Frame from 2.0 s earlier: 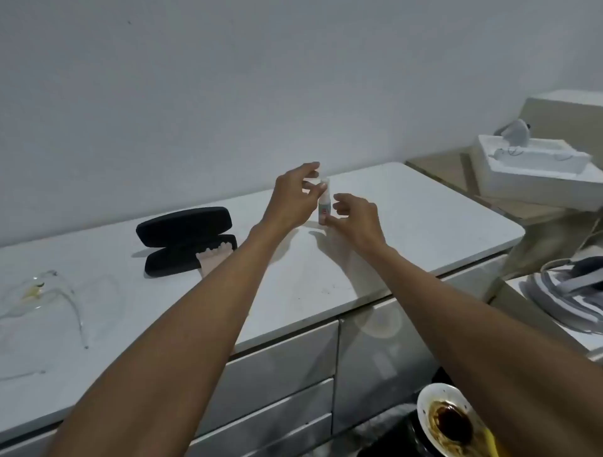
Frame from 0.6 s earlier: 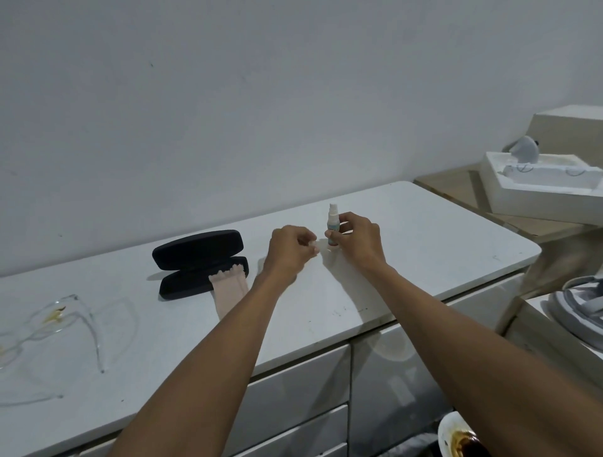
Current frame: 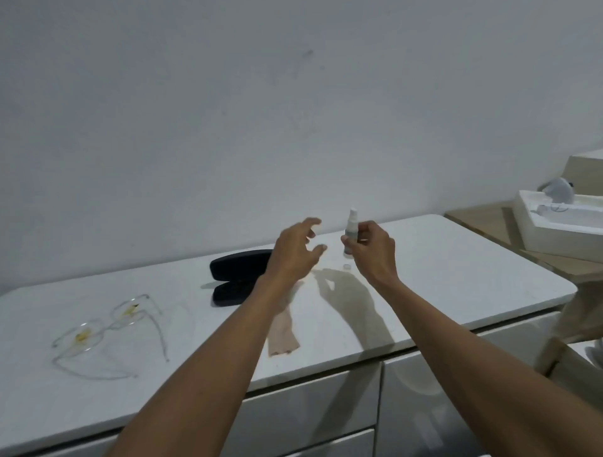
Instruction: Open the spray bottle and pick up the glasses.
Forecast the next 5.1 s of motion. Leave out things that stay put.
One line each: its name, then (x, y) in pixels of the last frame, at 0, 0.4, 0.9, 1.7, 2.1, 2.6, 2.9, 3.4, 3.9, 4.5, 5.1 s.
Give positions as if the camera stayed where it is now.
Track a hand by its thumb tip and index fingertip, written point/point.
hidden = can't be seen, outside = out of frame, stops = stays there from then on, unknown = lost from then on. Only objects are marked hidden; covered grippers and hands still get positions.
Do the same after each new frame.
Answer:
small spray bottle: (351, 233) (239, 227) (148, 282) (190, 284) (154, 306) (141, 297) (132, 299) (130, 300) (130, 301) (133, 302) (86, 320)
clear-framed glasses: (106, 328) (106, 328) (126, 314) (130, 310) (132, 291) (130, 285) (129, 285) (128, 285) (129, 285) (134, 285) (134, 283)
left hand: (325, 247)/(320, 223) (182, 253)/(179, 235) (37, 372)/(67, 339) (55, 337)/(53, 330) (49, 325)/(44, 317) (41, 318)/(36, 312) (37, 318)/(32, 311) (36, 322)/(28, 315) (37, 322)/(30, 317) (39, 324)/(36, 315) (40, 321)/(36, 313)
right hand: (346, 237)/(351, 234) (232, 235)/(239, 204) (142, 292)/(139, 251) (187, 290)/(180, 264) (149, 311)/(136, 283) (130, 304)/(124, 274) (120, 300)/(110, 272) (121, 300)/(109, 273) (125, 301)/(112, 279) (128, 301)/(118, 285) (77, 319)/(61, 291)

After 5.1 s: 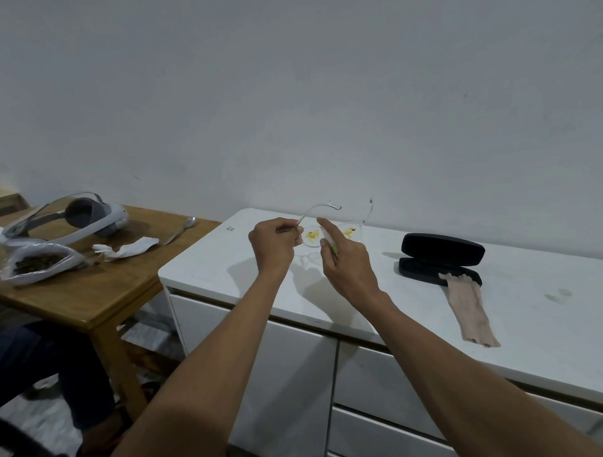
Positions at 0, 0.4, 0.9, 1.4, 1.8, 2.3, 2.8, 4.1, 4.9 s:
small spray bottle: (330, 243) (333, 244) (373, 247) (370, 248) (362, 242) (361, 237) (344, 239) (422, 236) outside
clear-framed glasses: (332, 230) (332, 231) (328, 228) (333, 225) (333, 220) (336, 219) (342, 217) (347, 221) (397, 236)
left hand: (297, 232)/(297, 226) (298, 235)/(297, 229) (296, 231)/(295, 226) (297, 226)/(298, 219) (300, 219)/(297, 213) (303, 218)/(298, 212) (308, 217)/(304, 211) (313, 221)/(309, 215) (360, 233)/(356, 227)
right hand: (326, 240)/(320, 216) (331, 242)/(327, 226) (366, 253)/(367, 222) (363, 250)/(366, 227) (354, 243)/(355, 218) (358, 240)/(353, 221) (337, 242)/(340, 219) (413, 234)/(423, 224) (599, 306)/outside

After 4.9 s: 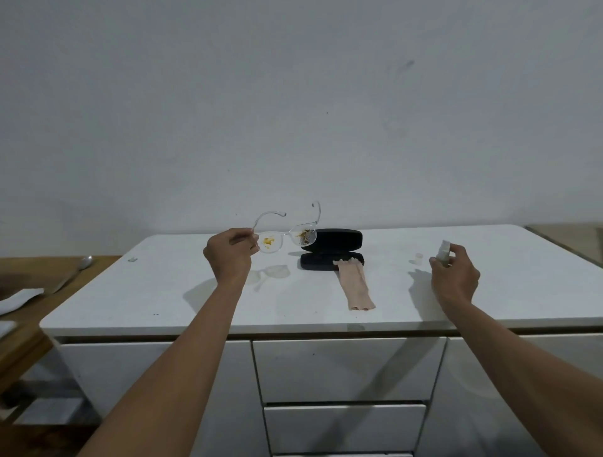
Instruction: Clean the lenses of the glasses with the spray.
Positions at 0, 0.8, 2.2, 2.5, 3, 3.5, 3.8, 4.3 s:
clear-framed glasses: (286, 236) (289, 240) (285, 230) (287, 225) (280, 232) (289, 230) (292, 220) (285, 237)
pale pink cleaning cloth: (354, 285) (356, 285) (297, 234) (297, 226) (293, 243) (302, 232) (300, 218) (299, 248)
left hand: (253, 238)/(250, 234) (257, 243)/(254, 238) (253, 234)/(250, 230) (257, 230)/(256, 227) (247, 235)/(244, 232) (254, 233)/(252, 230) (263, 226)/(262, 226) (249, 237)/(247, 234)
right hand: (434, 260)/(444, 250) (357, 280)/(347, 276) (309, 224)/(301, 221) (308, 219)/(309, 209) (297, 232)/(296, 225) (314, 220)/(311, 217) (306, 210)/(308, 207) (301, 244)/(296, 242)

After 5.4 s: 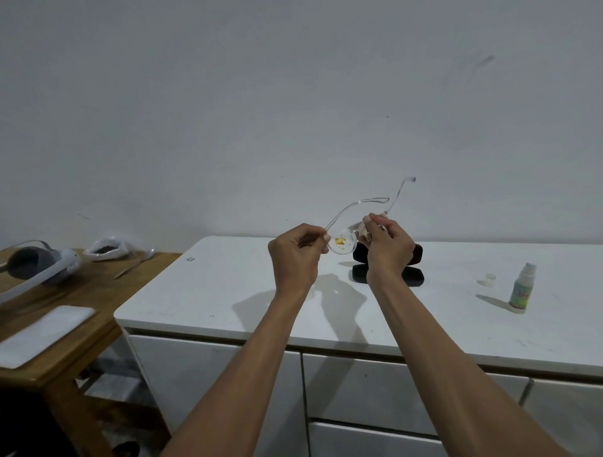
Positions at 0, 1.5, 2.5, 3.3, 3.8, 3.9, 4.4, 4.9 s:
clear-framed glasses: (352, 233) (355, 239) (344, 249) (337, 246) (338, 244) (335, 243) (336, 247) (346, 241)
pale pink cleaning cloth: (363, 234) (368, 240) (368, 260) (337, 265) (330, 268) (328, 266) (322, 268) (331, 260)
left hand: (323, 238)/(324, 237) (323, 242)/(324, 241) (306, 250)/(307, 249) (305, 253)/(306, 253) (311, 257)/(312, 255) (310, 257)/(310, 255) (307, 259)/(307, 258) (320, 258)/(321, 255)
right hand: (366, 220)/(370, 219) (372, 230)/(374, 229) (369, 247)/(368, 247) (339, 250)/(335, 250) (341, 245)/(328, 270) (338, 247)/(323, 260) (333, 256)/(331, 254) (337, 249)/(338, 248)

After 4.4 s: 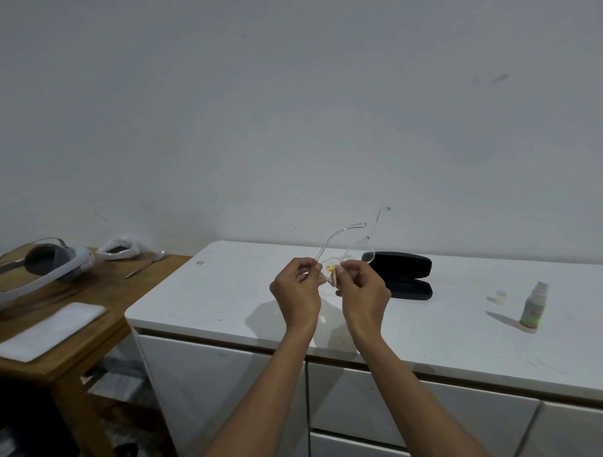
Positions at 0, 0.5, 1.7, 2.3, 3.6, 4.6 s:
clear-framed glasses: (346, 257) (356, 252) (345, 259) (357, 255) (349, 247) (360, 245)
pale pink cleaning cloth: (331, 277) (340, 270) (333, 276) (337, 268) (336, 262) (338, 255)
left hand: (317, 268)/(317, 267) (329, 267)/(331, 265) (316, 266)/(316, 266) (330, 262)/(329, 264) (327, 255)/(328, 257) (328, 251)/(330, 253)
right hand: (342, 266)/(341, 264) (346, 259)/(347, 258) (341, 269)/(342, 267) (344, 263)/(346, 262) (339, 252)/(339, 254) (342, 246)/(343, 250)

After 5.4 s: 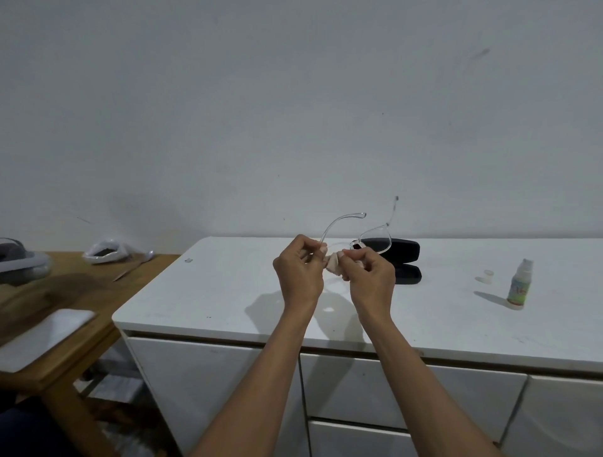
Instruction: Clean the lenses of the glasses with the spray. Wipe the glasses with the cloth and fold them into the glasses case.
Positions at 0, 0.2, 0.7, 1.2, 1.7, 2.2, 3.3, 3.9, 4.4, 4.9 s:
clear-framed glasses: (355, 243) (361, 236) (362, 235) (358, 238) (359, 233) (350, 238) (268, 265) (261, 272) stops
pale pink cleaning cloth: (334, 263) (339, 250) (334, 247) (336, 255) (333, 246) (331, 257) (350, 270) (345, 274) (351, 251) (382, 243)
left hand: (320, 249)/(319, 253) (330, 246)/(329, 249) (323, 237)/(324, 243) (324, 243)/(322, 248) (325, 233)/(324, 238) (313, 238)/(311, 244) (238, 279)/(240, 275) (229, 288)/(241, 277) (310, 250)/(306, 237) (379, 235)/(375, 236)
right hand: (341, 254)/(340, 258) (347, 242)/(347, 247) (335, 244)/(337, 246) (344, 248)/(343, 250) (333, 238)/(335, 242) (329, 256)/(331, 257) (351, 260)/(351, 255) (345, 265)/(344, 261) (361, 262)/(352, 244) (400, 244)/(392, 235)

